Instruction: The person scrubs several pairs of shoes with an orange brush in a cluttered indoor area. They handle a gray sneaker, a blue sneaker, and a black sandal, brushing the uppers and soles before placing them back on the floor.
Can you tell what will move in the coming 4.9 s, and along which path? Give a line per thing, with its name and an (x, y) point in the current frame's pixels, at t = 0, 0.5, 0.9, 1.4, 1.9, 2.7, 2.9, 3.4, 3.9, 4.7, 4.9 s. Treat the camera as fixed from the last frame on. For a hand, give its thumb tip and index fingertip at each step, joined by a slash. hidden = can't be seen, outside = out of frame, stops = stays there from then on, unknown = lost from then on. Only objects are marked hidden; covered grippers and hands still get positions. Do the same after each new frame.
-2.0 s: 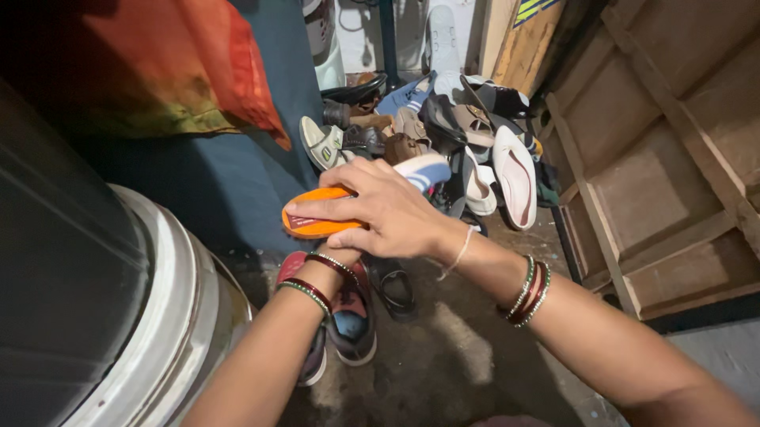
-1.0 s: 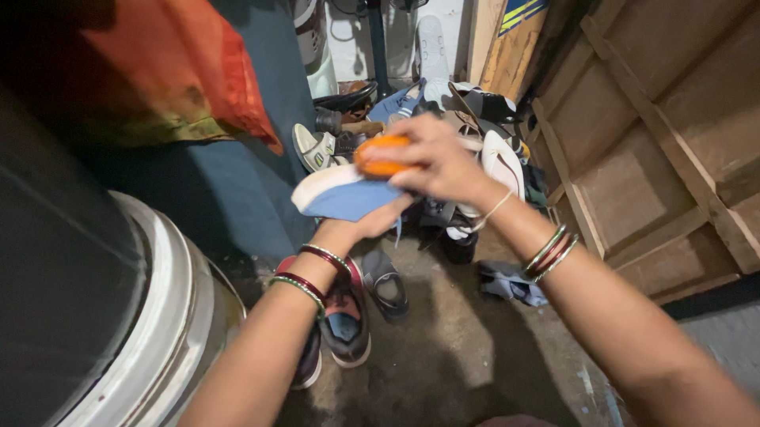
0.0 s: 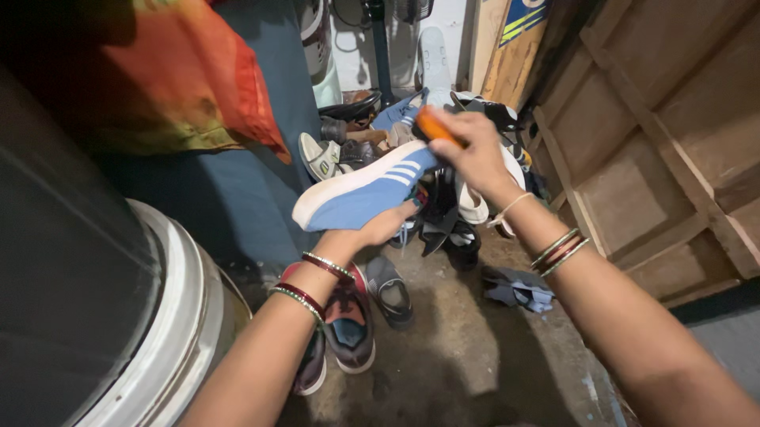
orange shoe brush: (437, 130) (415, 97) (418, 115) (390, 139) (371, 186) (335, 196) (440, 117) (376, 191) (361, 166) (370, 170) (420, 150)
blue sneaker with white stripes: (366, 190) (381, 117) (386, 147) (346, 160) (315, 161) (307, 188) (361, 185) (340, 195) (335, 194) (327, 172) (345, 161)
left hand: (414, 203)/(407, 184) (343, 91)/(386, 70) (345, 149)/(372, 120) (316, 173)/(332, 142) (284, 171)/(293, 143) (249, 171)/(309, 141) (310, 152)/(379, 143) (283, 162)/(362, 142) (272, 163)/(346, 131) (254, 189)/(305, 139) (283, 179)/(311, 138)
right hand: (432, 152)/(430, 114) (406, 115)/(426, 69) (413, 132)/(438, 94) (395, 155)/(412, 122) (368, 199)/(384, 169) (340, 220)/(334, 181) (434, 130)/(460, 91) (382, 211)/(373, 162) (365, 189)/(370, 142) (373, 191)/(376, 139) (406, 142)/(427, 91)

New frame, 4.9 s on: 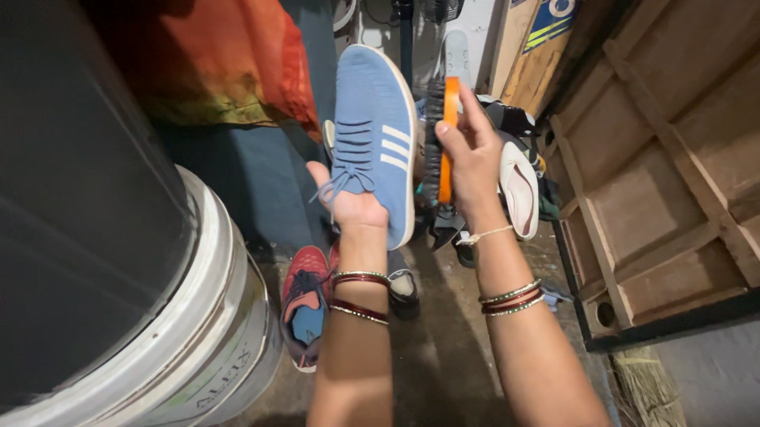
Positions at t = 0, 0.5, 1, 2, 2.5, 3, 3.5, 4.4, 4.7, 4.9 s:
orange shoe brush: (444, 140) (402, 216) (461, 173) (457, 256) (454, 242) (448, 237) (452, 231) (455, 236) (474, 231) (468, 220)
blue sneaker with white stripes: (372, 145) (330, 140) (383, 175) (436, 280) (450, 307) stops
left hand: (307, 160)/(337, 122) (280, 167)/(306, 127) (327, 175)/(366, 144) (437, 277)/(460, 267) (434, 233)/(450, 222) (413, 219)/(420, 219) (420, 228)/(402, 210) (400, 223)/(398, 215) (394, 222)/(391, 221) (412, 206)/(411, 179)
right hand: (432, 130)/(455, 84) (398, 228)/(393, 185) (459, 152)/(458, 142) (450, 248)/(453, 247) (447, 230)/(444, 228) (442, 219)/(439, 224) (453, 212)/(443, 218) (451, 217)/(445, 219) (470, 209)/(465, 212) (471, 199)/(464, 203)

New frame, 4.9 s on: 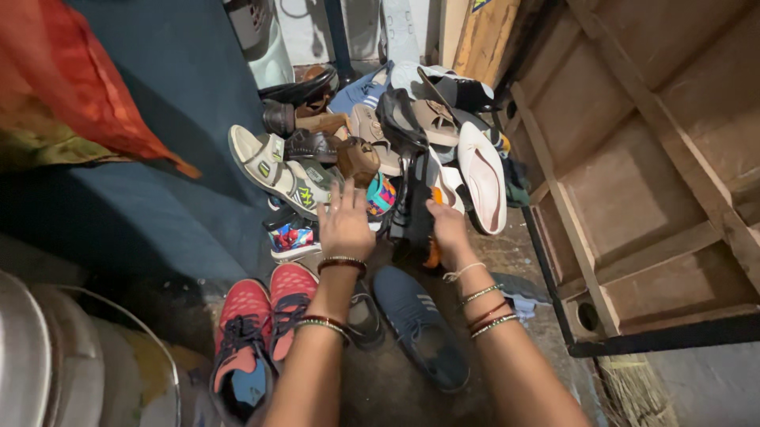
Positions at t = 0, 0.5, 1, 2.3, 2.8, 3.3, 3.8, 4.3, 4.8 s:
orange shoe brush: (431, 228) (407, 193) (378, 126) (367, 108) (343, 84) (406, 193) (430, 244) (429, 253) (421, 238)
blue sneaker with white stripes: (362, 90) (362, 90) (362, 90) (362, 93) (360, 60) (383, 180) (403, 213) (393, 211) (348, 250)
left hand: (362, 223)/(358, 189) (354, 207)/(324, 162) (346, 199)/(327, 184) (335, 219)/(322, 206) (330, 215)/(317, 199) (335, 207)/(318, 187) (368, 230)/(373, 205) (384, 221)/(384, 219) (350, 233)/(341, 229)
right hand: (432, 203)/(425, 208) (401, 197)/(397, 183) (362, 108)/(370, 99) (353, 101)/(355, 89) (341, 93)/(338, 60) (389, 205)/(389, 171) (421, 250)/(417, 210) (446, 221)/(437, 224) (451, 213)/(435, 210)

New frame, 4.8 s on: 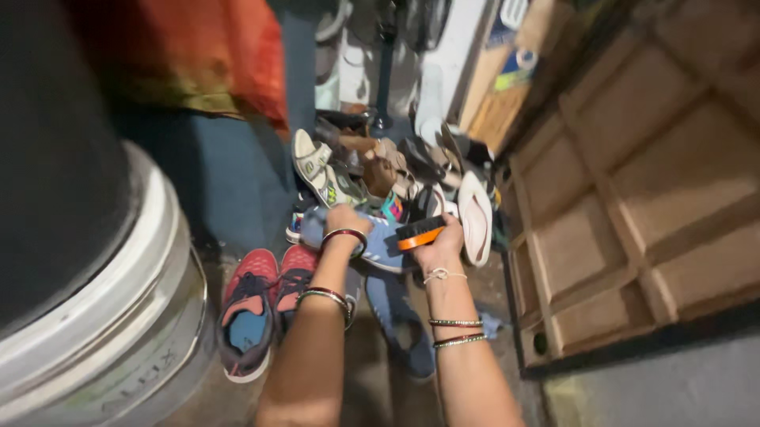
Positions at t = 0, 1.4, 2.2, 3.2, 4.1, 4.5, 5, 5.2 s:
orange shoe brush: (420, 234) (445, 138) (343, 210) (310, 211) (436, 171) (327, 193) (303, 212) (413, 167)
blue sneaker with white stripes: (359, 237) (367, 164) (317, 192) (359, 221) (352, 206) (355, 211) (374, 217) (341, 200)
left hand: (363, 224)/(355, 221) (318, 181)/(353, 152) (259, 180)/(336, 164) (377, 224)/(371, 198) (367, 218)/(364, 213) (375, 212)/(370, 198) (381, 221)/(377, 194) (357, 214)/(351, 211)
right hand: (447, 216)/(434, 212) (425, 148)/(479, 121) (350, 221)/(354, 182) (322, 238)/(302, 197) (428, 190)/(419, 147) (348, 218)/(326, 183) (323, 231)/(300, 202) (409, 191)/(399, 148)

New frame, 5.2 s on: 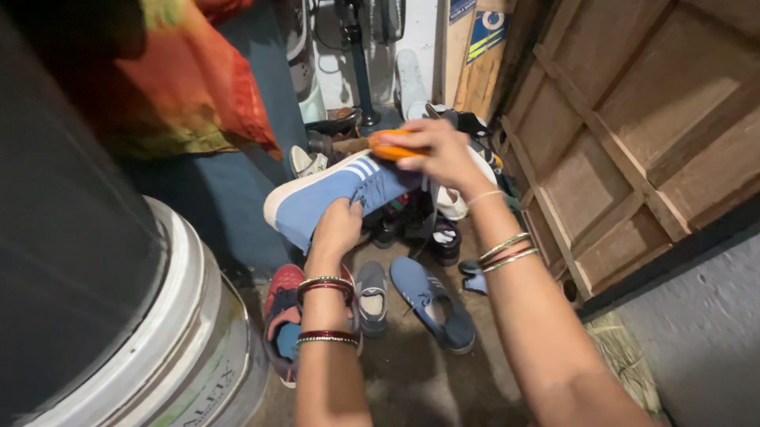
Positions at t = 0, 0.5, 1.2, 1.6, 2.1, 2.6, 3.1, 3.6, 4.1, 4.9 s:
orange shoe brush: (398, 147) (381, 122) (388, 105) (336, 150) (355, 162) (399, 114) (352, 247) (443, 113) (343, 195) (387, 131)
blue sneaker with white stripes: (341, 193) (340, 178) (350, 158) (321, 154) (306, 154) (356, 175) (307, 181) (374, 183) (331, 182) (355, 185)
left hand: (358, 204)/(353, 204) (348, 180)/(348, 179) (266, 185)/(342, 146) (240, 198)/(312, 147) (241, 207)/(293, 151) (282, 213)/(336, 166) (247, 217)/(286, 170) (299, 205)/(361, 171) (264, 196)/(329, 168) (283, 187)/(356, 151)
right hand: (399, 170)/(382, 132) (371, 147)/(371, 110) (374, 134)/(384, 90) (333, 177)/(328, 131) (354, 183)/(369, 145) (390, 129)/(406, 92) (352, 243)/(360, 212) (434, 121)/(452, 95) (352, 216)/(329, 181) (382, 155)/(384, 113)

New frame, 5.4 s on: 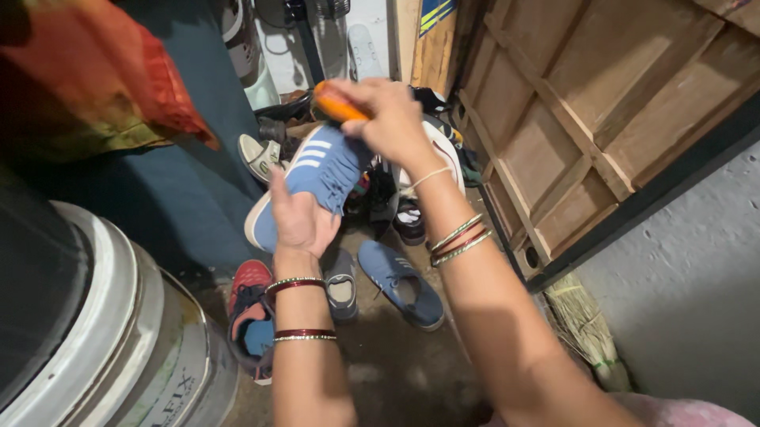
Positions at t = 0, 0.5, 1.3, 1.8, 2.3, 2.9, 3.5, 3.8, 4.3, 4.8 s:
orange shoe brush: (341, 106) (257, 226) (361, 129) (278, 174) (400, 149) (406, 266) (447, 272) (459, 261) (457, 251) (447, 208)
blue sneaker with white stripes: (400, 285) (400, 285) (400, 285) (400, 285) (400, 285) (401, 286) (420, 294) (428, 298) (426, 295) (466, 295)
blue sneaker with white stripes: (311, 180) (327, 172) (304, 187) (308, 195) (322, 194) (354, 267) (369, 284) (383, 288) (380, 294) (419, 286)
gray and light blue sandal: (463, 253) (463, 253) (463, 253) (463, 253) (463, 253) (463, 253) (463, 253) (463, 253) (463, 253) (437, 126)
left hand: (280, 166)/(328, 146) (359, 212)/(354, 194) (376, 222)/(362, 203) (361, 213)/(358, 190) (293, 194)/(305, 175) (336, 263)/(343, 253) (352, 281)/(363, 275) (399, 281)/(402, 289) (434, 300)/(412, 307) (446, 301)/(448, 305)
right hand: (346, 135)/(334, 86) (291, 229)/(241, 233) (372, 156)/(341, 116) (305, 203)/(261, 177) (394, 131)/(385, 130) (409, 285)/(416, 264) (433, 290)/(451, 279) (442, 263)/(462, 265) (450, 238)/(450, 240) (437, 200)/(444, 202)

